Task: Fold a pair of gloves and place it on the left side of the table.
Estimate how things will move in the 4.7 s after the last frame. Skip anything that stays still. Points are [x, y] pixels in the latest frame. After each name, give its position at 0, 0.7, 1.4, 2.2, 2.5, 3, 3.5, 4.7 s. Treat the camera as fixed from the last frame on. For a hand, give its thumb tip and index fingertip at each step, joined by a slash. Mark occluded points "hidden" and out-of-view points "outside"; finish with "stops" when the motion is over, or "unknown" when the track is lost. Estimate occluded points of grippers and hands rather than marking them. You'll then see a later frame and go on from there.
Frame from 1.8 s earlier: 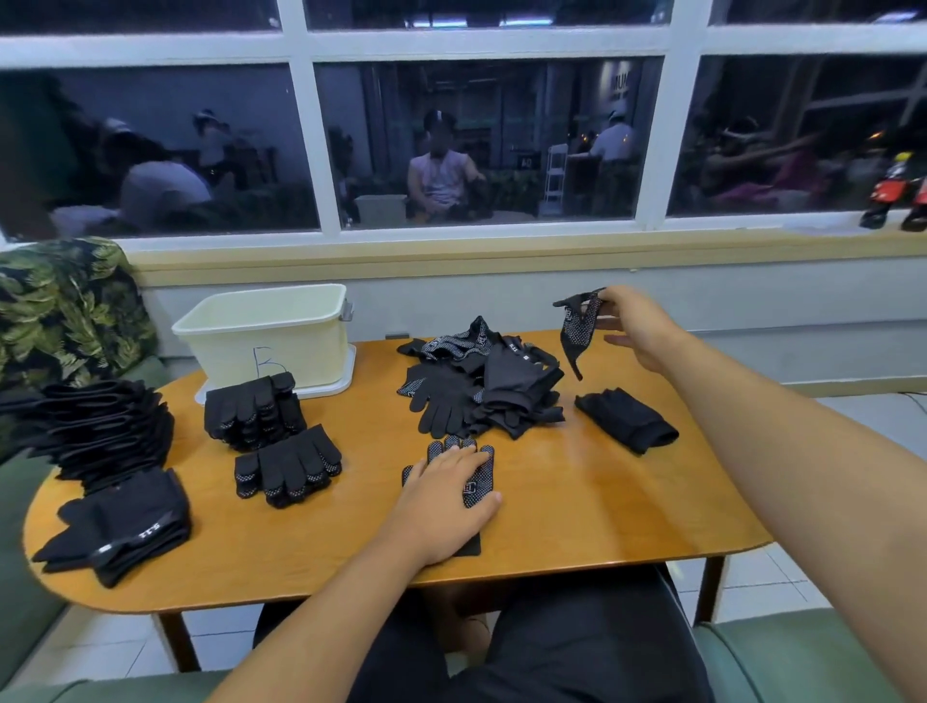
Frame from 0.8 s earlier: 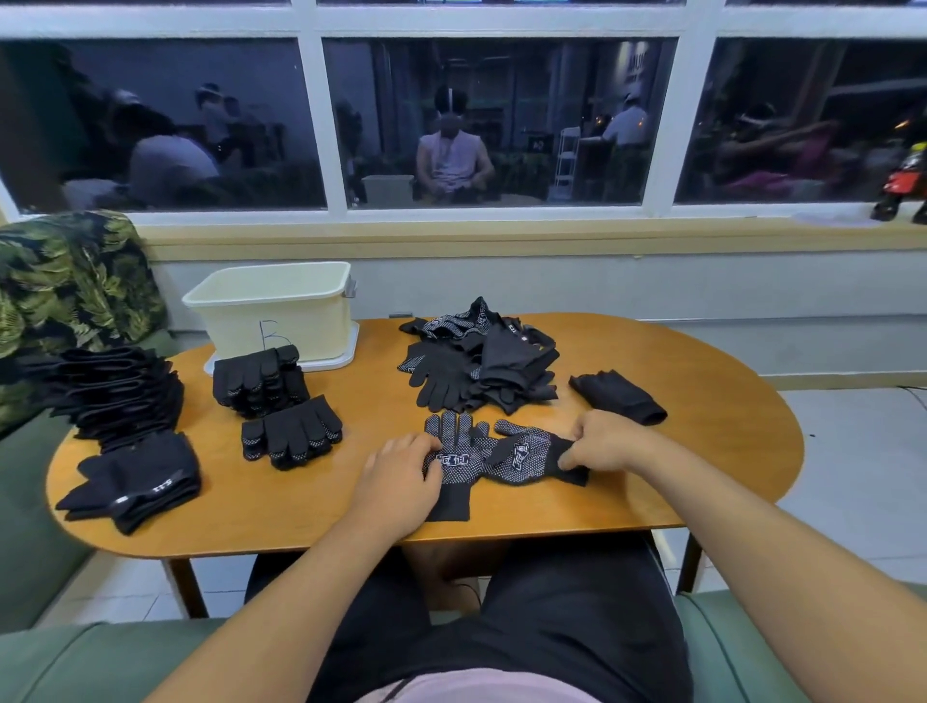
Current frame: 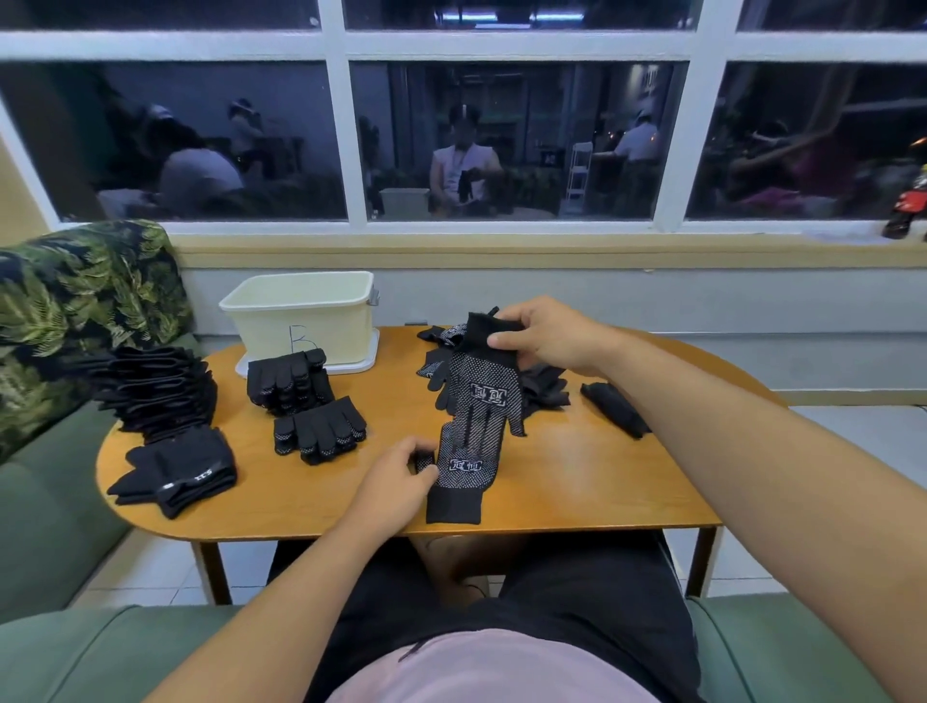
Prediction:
black dotted-grip glove: [482, 380] [460, 395] [468, 424] [468, 453] [466, 458] [471, 453] [463, 461] [469, 463]
left hand: [433, 466]/[439, 448] [456, 475]/[432, 447] [456, 478]/[419, 427] [456, 478]/[429, 440] [422, 474]/[429, 430] [440, 466]/[453, 466] [465, 495]/[454, 463] [457, 498]/[455, 496]
right hand: [494, 343]/[485, 344] [470, 404]/[458, 400] [477, 449]/[463, 433] [469, 479]/[457, 462] [469, 492]/[457, 475] [468, 468]/[462, 487] [455, 471]/[448, 438] [488, 492]/[483, 476]

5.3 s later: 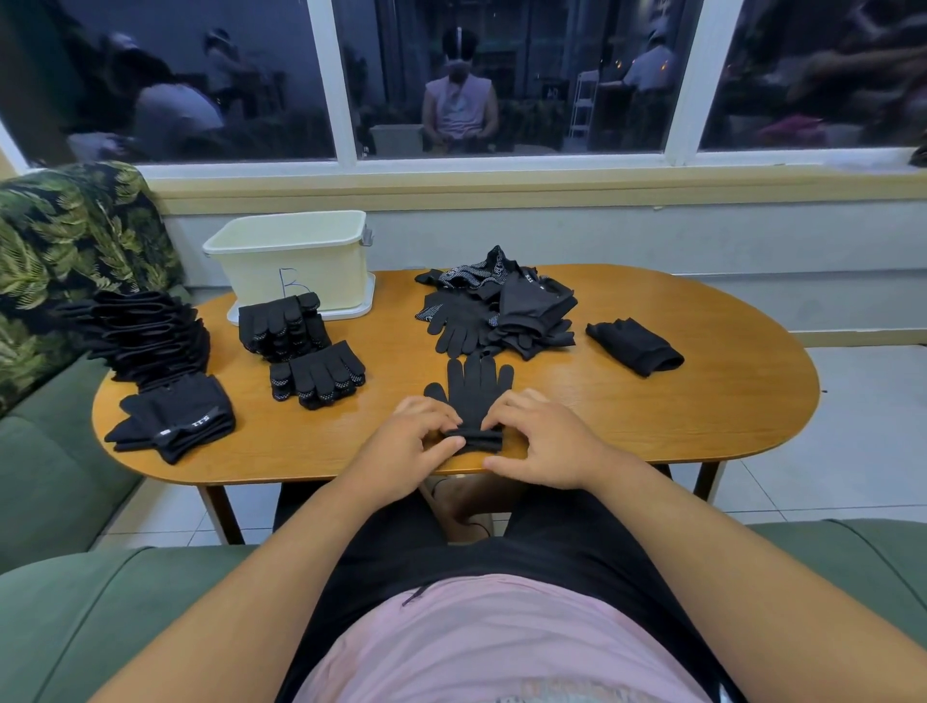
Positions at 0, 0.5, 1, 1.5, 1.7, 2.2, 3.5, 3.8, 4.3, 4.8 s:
black dotted-grip glove: [474, 413] [475, 394] [477, 392] [484, 398] [487, 400] [477, 400] [480, 402] [483, 406] [474, 398] [380, 373]
black dotted-grip glove: [474, 401] [474, 389] [477, 389] [484, 396] [486, 399] [476, 399] [483, 400] [484, 405] [474, 396] [381, 370]
left hand: [462, 439]/[460, 439] [470, 438]/[466, 405] [466, 389]/[458, 398] [473, 379]/[460, 376] [465, 389]/[474, 366] [445, 392]/[459, 374] [426, 344]/[471, 374] [450, 379]/[465, 386] [450, 385]/[459, 376] [356, 367]/[345, 346]
right hand: [485, 456]/[481, 432] [496, 406]/[488, 405] [486, 368]/[493, 384] [499, 370]/[511, 368] [500, 375]/[506, 359] [505, 393]/[486, 383] [494, 372]/[485, 372] [494, 376]/[483, 377] [495, 391]/[488, 373] [422, 368]/[413, 356]

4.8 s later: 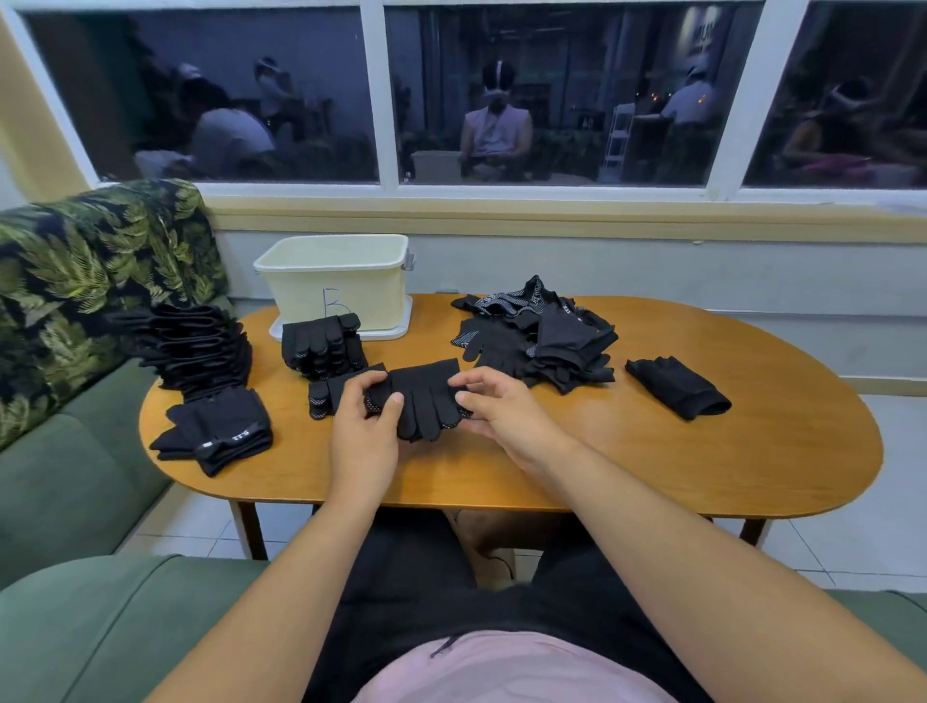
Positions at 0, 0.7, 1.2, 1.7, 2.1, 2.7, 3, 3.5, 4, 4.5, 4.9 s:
black dotted-grip glove: [419, 400] [356, 388] stops
black dotted-grip glove: [419, 397] [355, 383] stops
black fingerless glove: [571, 336] [571, 336] [571, 336] [571, 336] [563, 323] [580, 323] [582, 328] [575, 357] [575, 404] [578, 414] [580, 411]
left hand: [395, 393]/[386, 372] [331, 384]/[324, 368] [326, 388]/[325, 374] [438, 387]/[451, 384] [515, 361]/[520, 348] [543, 367]/[537, 341] [530, 367]/[524, 341] [519, 375]/[533, 341] [548, 388]/[556, 390] [556, 429]/[561, 414] [552, 433]/[560, 417]
right hand: [460, 398]/[451, 385] [382, 374]/[369, 372] [388, 373]/[380, 373] [504, 361]/[495, 354] [547, 353]/[548, 342] [590, 327]/[581, 322] [604, 334]/[598, 320] [570, 397]/[562, 380] [562, 426]/[551, 419] [594, 413]/[588, 404] [634, 398]/[629, 392]

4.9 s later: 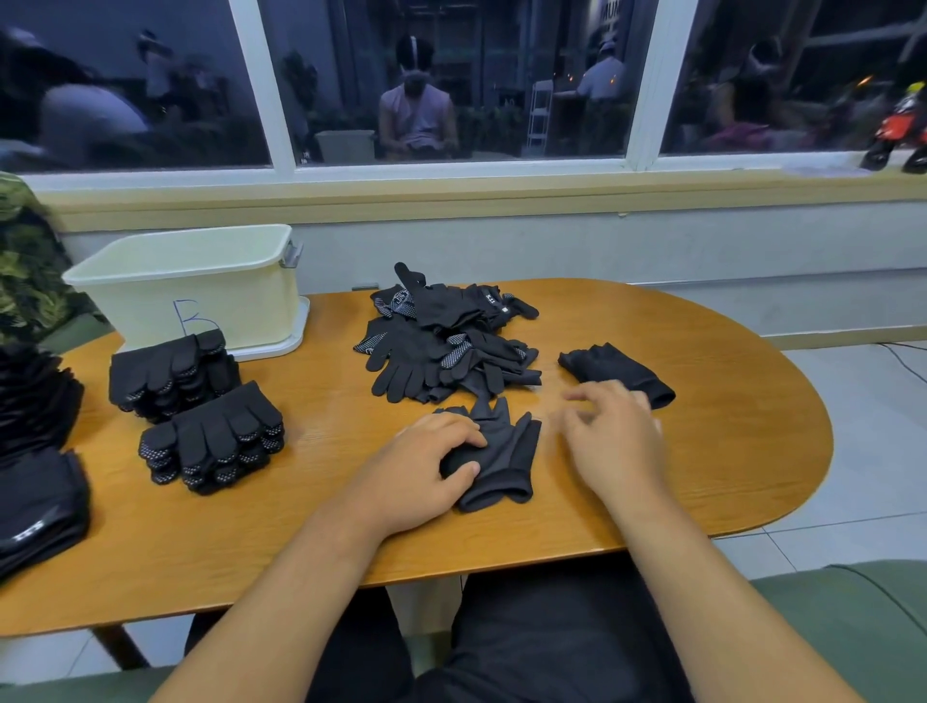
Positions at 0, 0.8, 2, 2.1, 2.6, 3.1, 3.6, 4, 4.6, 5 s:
black fingerless glove: [495, 455] [475, 509] stops
black fingerless glove with white logo: [618, 373] [622, 381] [477, 386] [477, 389] [467, 458] [475, 461] [475, 460] [470, 459] [470, 459] [478, 466]
left hand: [477, 460]/[486, 437] [524, 453]/[534, 418] [409, 444]/[414, 432] [412, 445]/[415, 431] [429, 465]/[439, 424] [424, 463]/[445, 433] [429, 463]/[443, 435] [431, 465]/[445, 426] [423, 462]/[435, 428] [463, 441]/[474, 419]
right hand: [571, 403]/[565, 395] [619, 396]/[650, 374] [485, 377]/[470, 360] [487, 383]/[469, 367] [506, 488]/[458, 467] [526, 445]/[507, 421] [538, 431]/[518, 414] [481, 495]/[470, 476] [487, 491]/[472, 481] [491, 472]/[471, 463]

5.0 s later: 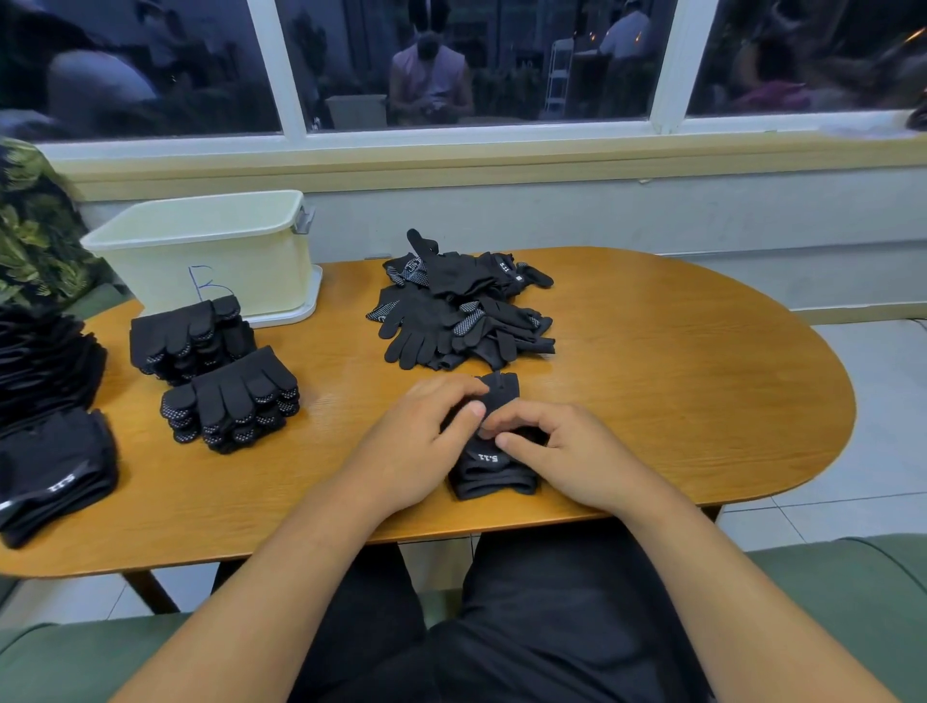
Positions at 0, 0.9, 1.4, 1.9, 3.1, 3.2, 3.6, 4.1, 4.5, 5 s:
black fingerless glove: [490, 471] [490, 471] [499, 460] [509, 455] [32, 439] outside outside [4, 465] [15, 456] [22, 452]
black fingerless glove with white logo: [490, 431] [477, 431] [485, 431] [494, 426] [101, 406] [60, 408] outside [31, 451] [37, 440] [32, 438]
left hand: [475, 405]/[486, 385] [432, 395]/[416, 401] [473, 392]/[454, 403] [456, 403]/[472, 403] [74, 463]/outside [29, 464]/outside outside [2, 481]/outside outside outside/[15, 439]
right hand: [503, 436]/[483, 427] [502, 443]/[494, 389] [500, 444]/[497, 387] [493, 445]/[492, 378] [103, 408]/[103, 331] [47, 429]/[59, 338] [1, 429]/[12, 361] [38, 460]/[38, 411] [11, 449]/[48, 407] [29, 424]/[67, 402]

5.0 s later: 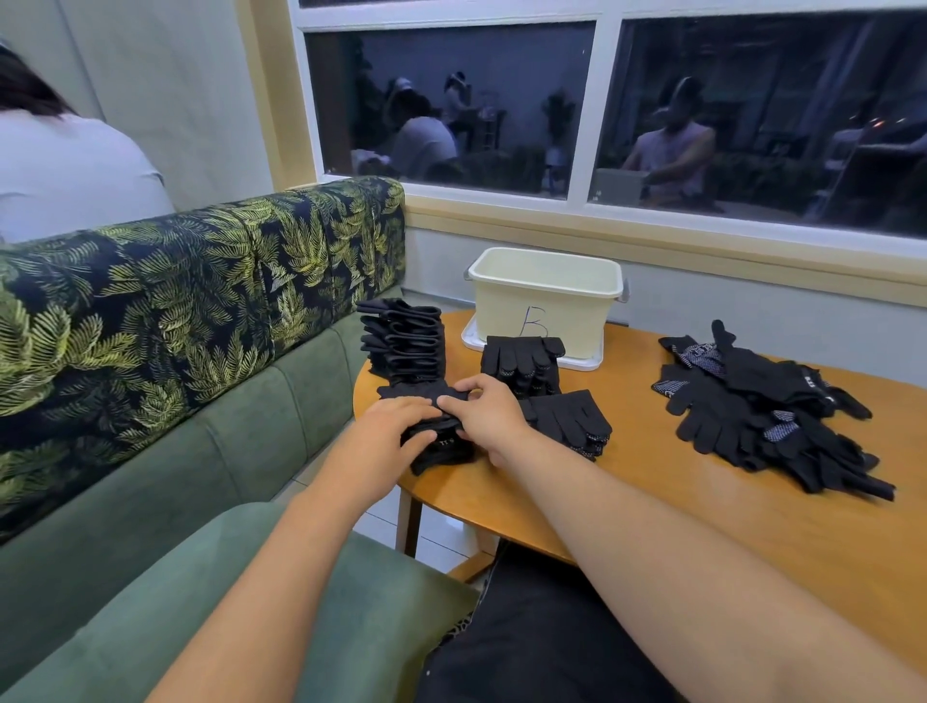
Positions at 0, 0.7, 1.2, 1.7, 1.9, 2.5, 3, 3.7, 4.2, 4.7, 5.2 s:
black dotted-grip glove: [758, 373] [758, 373] [758, 373] [758, 373] [758, 373] [757, 367] [772, 410] [735, 506] [763, 515] [748, 523] [722, 532]
left hand: [430, 429]/[440, 405] [466, 408]/[461, 389] [474, 408]/[472, 390] [653, 413]/[645, 393] [728, 432]/[713, 415] [751, 451]/[736, 420] [778, 428]/[729, 372] [724, 446]/[716, 428] [784, 497]/[764, 502] [752, 486]/[739, 486] [720, 479]/[742, 480]
right hand: [442, 396]/[457, 387] [534, 414]/[512, 393] [572, 431]/[547, 412] [703, 435]/[677, 411] [778, 446]/[755, 421] [794, 394]/[783, 384] [862, 407]/[848, 409] [831, 479]/[839, 469] [845, 495]/[818, 491] [827, 502]/[806, 498] [780, 515]/[774, 520]

